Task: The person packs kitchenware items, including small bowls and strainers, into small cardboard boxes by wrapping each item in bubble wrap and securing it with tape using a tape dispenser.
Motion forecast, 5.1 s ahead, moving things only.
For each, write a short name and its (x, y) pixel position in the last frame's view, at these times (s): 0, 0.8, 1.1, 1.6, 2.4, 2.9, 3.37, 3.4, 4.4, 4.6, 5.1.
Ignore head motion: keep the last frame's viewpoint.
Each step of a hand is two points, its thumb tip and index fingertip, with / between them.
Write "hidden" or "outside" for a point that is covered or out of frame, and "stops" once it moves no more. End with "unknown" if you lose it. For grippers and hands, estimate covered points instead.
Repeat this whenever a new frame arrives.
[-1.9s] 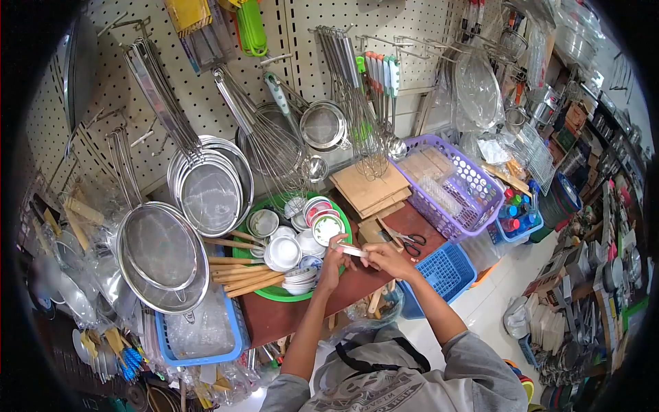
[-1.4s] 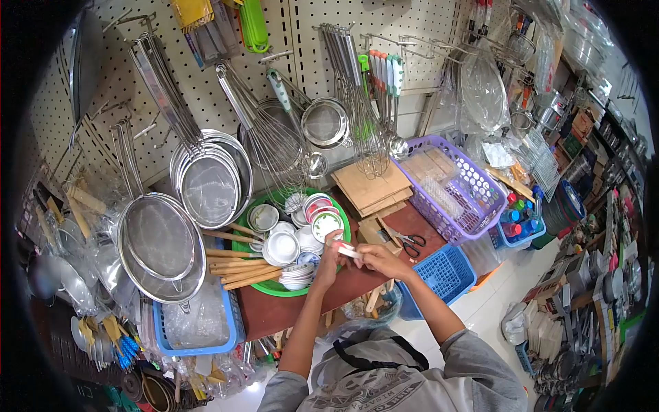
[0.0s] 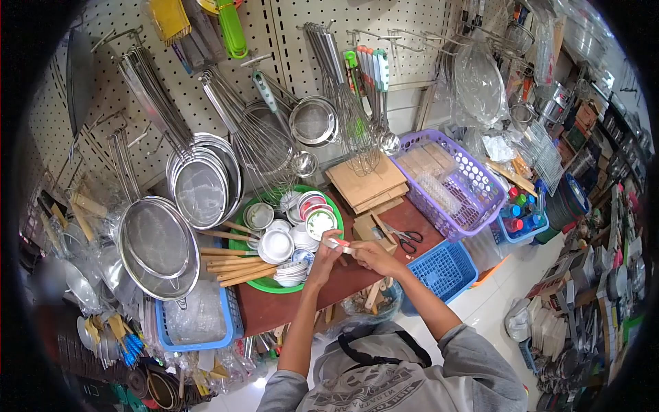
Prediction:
left hand: (336, 242)/(341, 229) (327, 243)/(337, 230) (326, 243)/(334, 232) (324, 240)/(335, 235) (328, 257)/(346, 239) (324, 248)/(344, 242) (324, 236)/(335, 234) (324, 236)/(335, 233) (328, 237)/(338, 236) (329, 238)/(338, 236) (322, 232)/(335, 237)
right hand: (354, 253)/(351, 259) (351, 257)/(343, 262) (347, 257)/(343, 265) (341, 254)/(346, 262) (339, 258)/(350, 258) (345, 250)/(344, 259) (340, 252)/(340, 261) (340, 251)/(340, 260) (345, 255)/(329, 242) (345, 256)/(329, 247) (347, 262)/(338, 245)

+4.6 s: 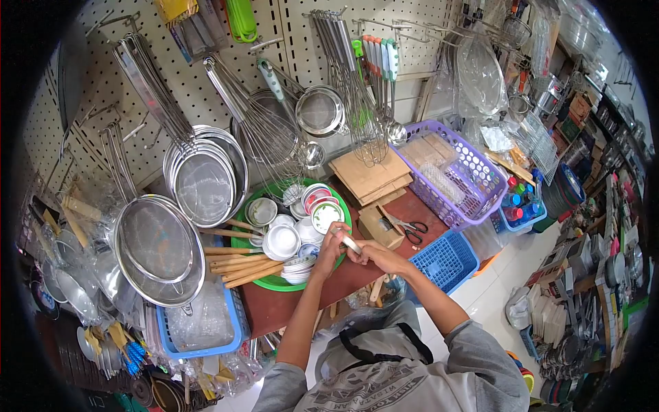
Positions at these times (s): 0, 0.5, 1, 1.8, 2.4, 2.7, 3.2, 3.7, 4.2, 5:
roll of clear tape: (350, 244) (348, 244) (349, 242) (361, 233) (383, 224) (381, 227) (375, 231) (376, 230) (375, 227) (370, 226)
left hand: (339, 231)/(347, 229) (332, 226)/(345, 230) (336, 226)/(345, 237) (368, 251)/(353, 223) (392, 242)/(382, 234) (390, 239)/(378, 230) (385, 240)/(372, 237) (387, 240)/(375, 227) (393, 235)/(376, 220) (388, 232)/(376, 217)
right hand: (357, 249)/(339, 241) (361, 255)/(350, 238) (367, 252)/(363, 246) (383, 231)/(383, 225) (402, 214)/(400, 212) (395, 216)/(393, 216) (387, 223)/(384, 225) (385, 220)/(383, 225) stops

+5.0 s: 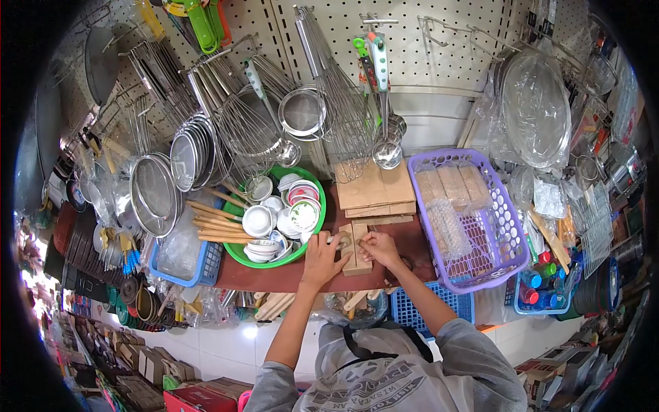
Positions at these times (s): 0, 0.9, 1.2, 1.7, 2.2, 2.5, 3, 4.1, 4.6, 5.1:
black-handled scissors: (405, 264) (405, 264) (405, 264) (385, 251) (384, 257) (387, 266) (366, 229) (374, 233) (374, 232) (378, 240)
left hand: (349, 256)/(342, 235) (350, 257)/(346, 233) (353, 259)/(346, 233) (354, 259)/(346, 232) (353, 259)/(346, 233) (353, 259)/(346, 233) (352, 260)/(343, 236) (358, 262)/(356, 237) (351, 260)/(350, 238) (348, 259)/(346, 236)
right hand: (359, 241)/(361, 244) (358, 243)/(363, 244) (359, 242)/(366, 241) (383, 258)/(391, 245) (386, 276)/(393, 256) (386, 281)/(389, 266) (361, 241)/(374, 229) (367, 247)/(380, 235) (366, 247)/(380, 236) (371, 247)/(383, 245)

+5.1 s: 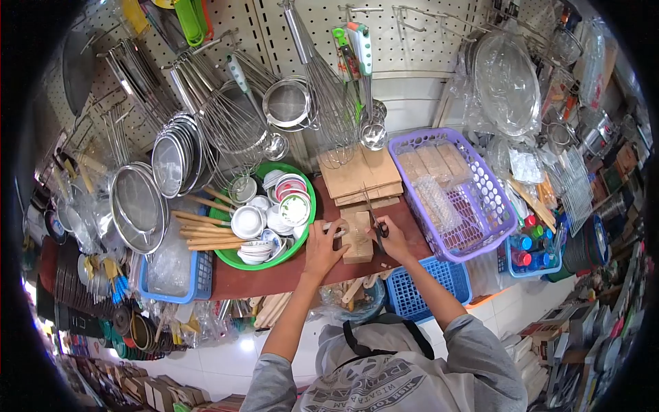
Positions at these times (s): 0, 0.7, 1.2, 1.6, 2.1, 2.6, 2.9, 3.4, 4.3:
roll of clear tape: (336, 228) (336, 228) (334, 230) (334, 229) (334, 231) (328, 239) (327, 239) (325, 243) hidden
black-handled scissors: (375, 221) (354, 271) (342, 272) (337, 267) (338, 268) (340, 270) (360, 255) (384, 235) hidden
left hand: (347, 246)/(342, 222) (345, 248)/(341, 222) (343, 248)/(340, 222) (343, 248)/(340, 222) (343, 248)/(340, 223) (340, 251)/(336, 231) (341, 250)/(335, 230) (342, 249)/(335, 240) (349, 234)/(339, 214)
right hand: (367, 230)/(378, 227) (360, 269)/(365, 285) (346, 264)/(351, 278) (343, 261)/(348, 274) (343, 261)/(349, 274) (349, 264)/(352, 280) (369, 248)/(371, 259) (381, 252)/(397, 242) (359, 225)/(374, 226)

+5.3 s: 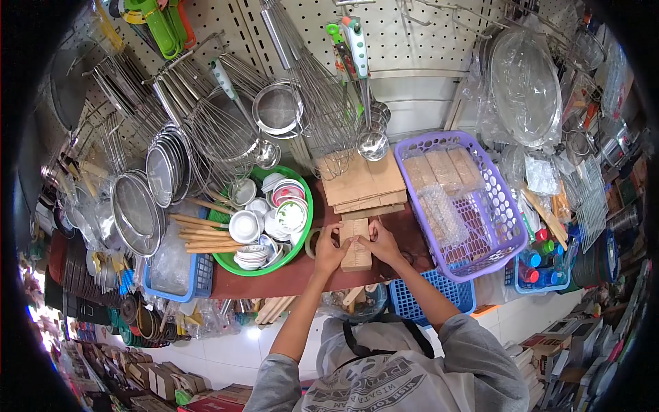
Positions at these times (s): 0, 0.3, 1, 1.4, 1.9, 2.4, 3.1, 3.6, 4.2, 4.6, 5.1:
left hand: (352, 240)/(341, 227) (353, 239)/(340, 228) (351, 241)/(340, 227) (355, 241)/(340, 229) (348, 245)/(342, 230) (315, 272)/(317, 264) (172, 301)/(172, 297) (162, 283)/(153, 274) (154, 275)/(156, 274) (148, 277)/(144, 269) (151, 278)/(146, 274)
right hand: (356, 238)/(372, 235) (358, 237)/(371, 233) (362, 235)/(372, 234) (358, 238)/(373, 237) (358, 238)/(373, 238) (348, 239)/(352, 239) (178, 295)/(168, 290) (183, 269)/(171, 245) (180, 256)/(179, 246) (191, 245)/(193, 241) (169, 260)/(175, 246)

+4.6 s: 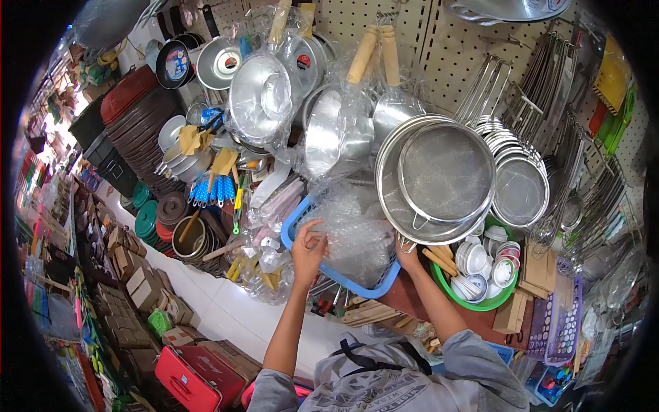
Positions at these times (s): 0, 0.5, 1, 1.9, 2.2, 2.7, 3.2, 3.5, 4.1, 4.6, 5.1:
sheet of bubble wrap: (352, 229) (350, 226) (351, 240) (415, 302) (448, 318) (509, 326) (538, 304) (526, 305) (478, 330) (484, 326) (494, 327)
left hand: (325, 237)/(322, 223) (333, 244)/(329, 233) (316, 226)/(316, 217) (371, 257)/(377, 244) (426, 284)/(438, 272) (527, 299)/(532, 283) (532, 320)/(523, 290) (522, 310)/(518, 298) (503, 312)/(502, 307) (501, 312)/(499, 307) (501, 320)/(500, 315)
right hand: (392, 233)/(392, 227) (377, 239)/(382, 224) (390, 261)/(385, 245) (462, 305)/(452, 297) (493, 322)/(485, 311) (531, 317)/(528, 305) (560, 310)/(550, 306) (547, 315)/(535, 310) (538, 311)/(536, 312) (508, 307)/(517, 306) (501, 307)/(505, 297)

